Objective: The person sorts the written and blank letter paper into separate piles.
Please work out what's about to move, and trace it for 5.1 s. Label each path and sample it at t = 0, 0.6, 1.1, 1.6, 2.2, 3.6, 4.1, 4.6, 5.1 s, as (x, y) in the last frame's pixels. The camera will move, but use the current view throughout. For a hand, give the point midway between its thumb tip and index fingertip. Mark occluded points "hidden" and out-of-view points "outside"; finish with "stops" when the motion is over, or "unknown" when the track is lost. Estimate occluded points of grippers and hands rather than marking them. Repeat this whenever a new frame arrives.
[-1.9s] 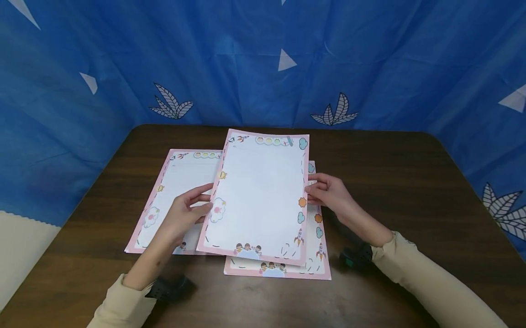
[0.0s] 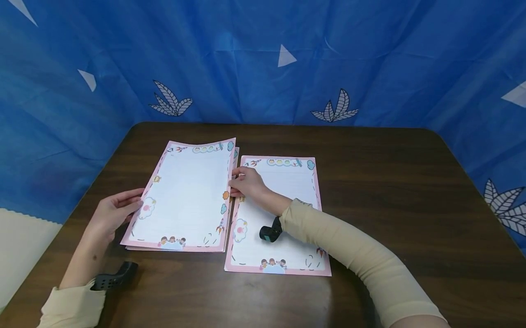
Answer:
left hand: (139, 196) (140, 203) (141, 206) (140, 205) (140, 204) (230, 209) stops
right hand: (227, 180) (227, 181) (231, 181) (233, 184) (227, 186) (324, 213) (319, 220) (319, 221) unknown

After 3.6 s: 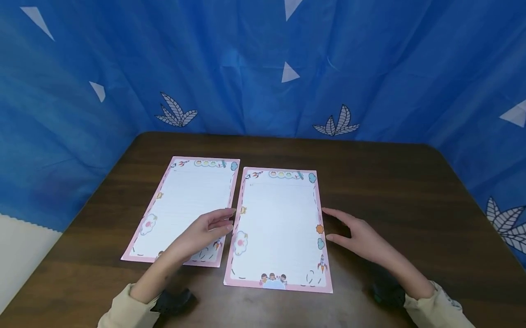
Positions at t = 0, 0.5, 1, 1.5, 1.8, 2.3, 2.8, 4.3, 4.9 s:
pink-bordered letter paper: (279, 224) (279, 224) (280, 224) (280, 224) (280, 224) (280, 222) (281, 222) (289, 217) (248, 190)
left hand: (232, 221) (233, 224) (231, 220) (231, 222) (234, 222) (236, 225) (236, 225) (236, 226) (192, 203)

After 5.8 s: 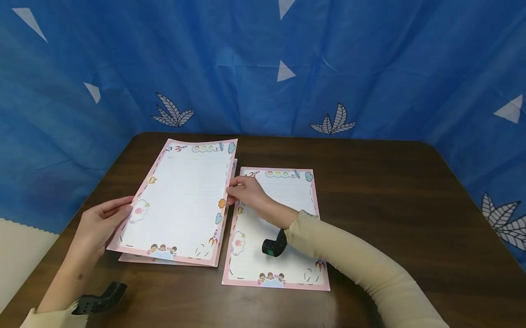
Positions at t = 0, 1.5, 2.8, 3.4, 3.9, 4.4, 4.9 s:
left hand: (131, 203) (135, 217) (151, 210) (221, 220) (226, 223) (228, 223) (230, 220)
right hand: (225, 190) (229, 191) (262, 195) (327, 225) (324, 225) (318, 235) (317, 235)

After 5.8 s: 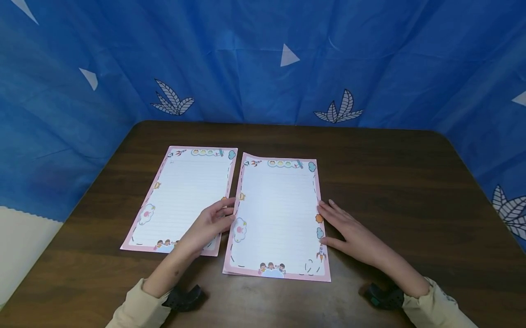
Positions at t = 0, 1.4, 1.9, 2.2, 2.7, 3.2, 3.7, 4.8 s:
pink-bordered letter paper: (279, 213) (282, 205) (299, 197) (323, 195) (358, 197) (380, 200) (381, 206) (381, 211)
left hand: (235, 210) (235, 207) (251, 199) (274, 196) (311, 200) (337, 201) (339, 206) (247, 197)

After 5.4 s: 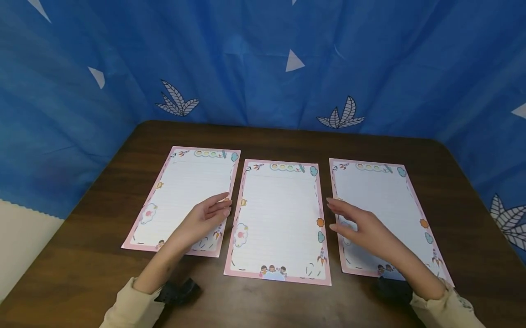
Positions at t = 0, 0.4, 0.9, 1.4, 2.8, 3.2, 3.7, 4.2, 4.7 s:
pink-bordered letter paper: (279, 217) (279, 217) (279, 217) (282, 215) (283, 214) (283, 213) (283, 214) (283, 212) (284, 204)
left hand: (227, 205) (227, 206) (229, 207) (233, 210) (237, 213) (238, 214) (238, 213) (236, 215) (234, 210)
right hand: (330, 216) (319, 228) stops

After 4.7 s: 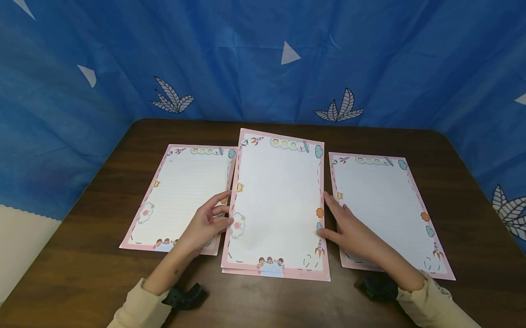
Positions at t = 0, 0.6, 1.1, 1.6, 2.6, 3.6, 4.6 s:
pink-bordered letter paper: (279, 202) (282, 201) (306, 187) (361, 194) (385, 207) stops
left hand: (231, 207) (234, 206) (256, 195) (311, 198) (343, 219) (338, 209) (345, 220)
right hand: (320, 213) (326, 203) (357, 190) (416, 194) (436, 207) (431, 211) (437, 208)

